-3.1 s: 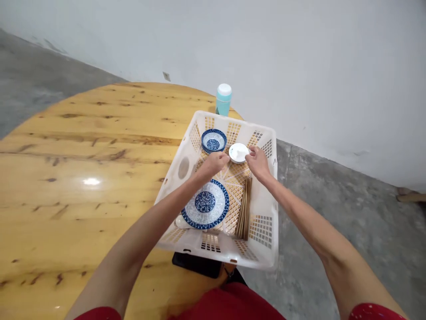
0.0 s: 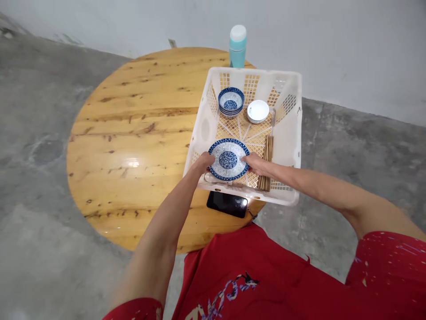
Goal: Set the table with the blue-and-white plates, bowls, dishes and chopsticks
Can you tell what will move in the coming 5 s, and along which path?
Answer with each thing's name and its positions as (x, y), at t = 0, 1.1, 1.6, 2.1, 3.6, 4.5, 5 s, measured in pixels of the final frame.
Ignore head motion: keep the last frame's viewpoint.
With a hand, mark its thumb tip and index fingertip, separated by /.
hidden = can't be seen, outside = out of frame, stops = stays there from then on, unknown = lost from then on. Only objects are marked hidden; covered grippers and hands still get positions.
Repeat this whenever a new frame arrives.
stack of blue-and-white plates: (228, 160) (204, 194) (189, 253) (143, 301) (137, 200) (145, 136) (149, 130)
right hand: (240, 161)/(242, 159) (223, 184)/(226, 181) (200, 251)/(204, 240) (153, 298)/(162, 283) (144, 204)/(150, 206) (151, 145)/(151, 149) unknown

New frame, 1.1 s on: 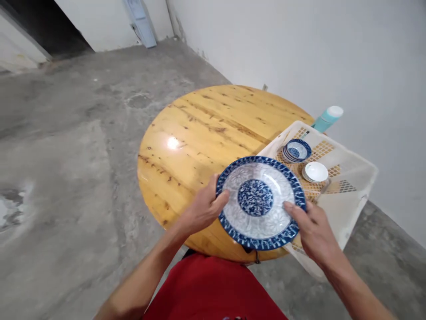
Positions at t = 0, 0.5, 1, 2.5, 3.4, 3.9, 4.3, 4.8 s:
stack of blue-and-white plates: (260, 202) (201, 241) (140, 250) (182, 171) (216, 133) (220, 131) stops
left hand: (228, 190)/(229, 182) (169, 236)/(178, 223) (106, 241)/(123, 229) (178, 155)/(186, 156) (211, 123)/(215, 126) (217, 121)/(218, 123) unknown
right hand: (284, 205)/(281, 205) (213, 246)/(218, 240) (149, 254)/(158, 249) (185, 177)/(186, 181) (216, 141)/(214, 144) unknown

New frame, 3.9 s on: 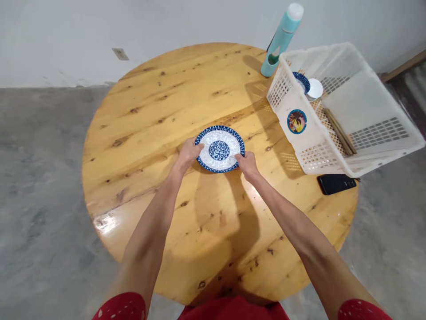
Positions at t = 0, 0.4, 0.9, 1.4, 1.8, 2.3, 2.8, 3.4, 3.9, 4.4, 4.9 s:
blue-and-white plate: hidden hidden (218, 147) (222, 140) (270, 227) (277, 234) (278, 233) (273, 235) stops

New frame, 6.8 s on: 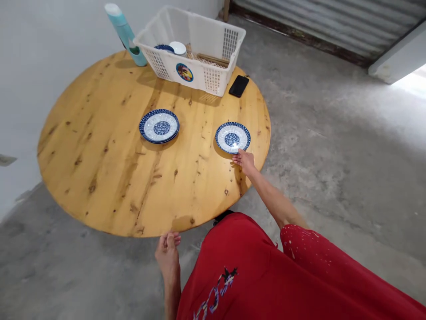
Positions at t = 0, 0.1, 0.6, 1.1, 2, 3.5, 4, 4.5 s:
blue-and-white plate: hidden hidden hidden hidden hidden (160, 126) (160, 126) (152, 125)
left hand: (173, 233)/(174, 233) (170, 227)/(172, 227) (177, 208)/(178, 209) (165, 199)/(167, 201) (157, 197)/(159, 200) (143, 133)/(140, 132) unknown
right hand: (239, 150)/(238, 154) (239, 150)/(238, 152) (237, 153)/(237, 154) (237, 154)/(236, 154) (235, 156)/(234, 156) (176, 129)/(179, 128) (177, 131)/(176, 129) (175, 133)/(175, 132)

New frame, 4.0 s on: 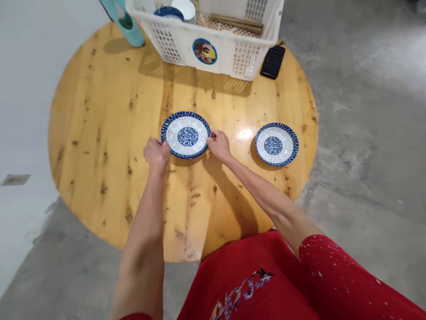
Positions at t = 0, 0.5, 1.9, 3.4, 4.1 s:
blue-and-white plate: (186, 134) (183, 139) (207, 208) (206, 202) (206, 202)
right hand: (208, 139)/(205, 135) (212, 145)/(208, 142) (228, 212)/(228, 214) (251, 260)/(248, 252) (244, 294)/(240, 283)

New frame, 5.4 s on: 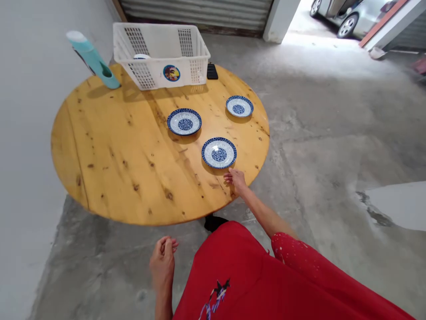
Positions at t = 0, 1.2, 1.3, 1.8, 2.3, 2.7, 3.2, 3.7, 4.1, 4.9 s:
blue-and-white plate: hidden hidden hidden hidden hidden hidden (185, 121) (177, 122) (144, 161) (136, 162)
left hand: (170, 239)/(171, 239) (159, 176)/(162, 180) (159, 175)/(161, 178) (166, 175)/(167, 178) (169, 173)/(169, 177) (159, 144)/(160, 148) (170, 126)/(167, 127) (154, 126)/(157, 132) (123, 167)/(120, 170) (117, 165)/(114, 168)
right hand: (229, 168)/(228, 173) (227, 165)/(226, 166) (227, 165)/(226, 166) (228, 165)/(227, 166) (227, 165)/(226, 166) (234, 149)/(233, 151) (200, 124)/(202, 128) unknown

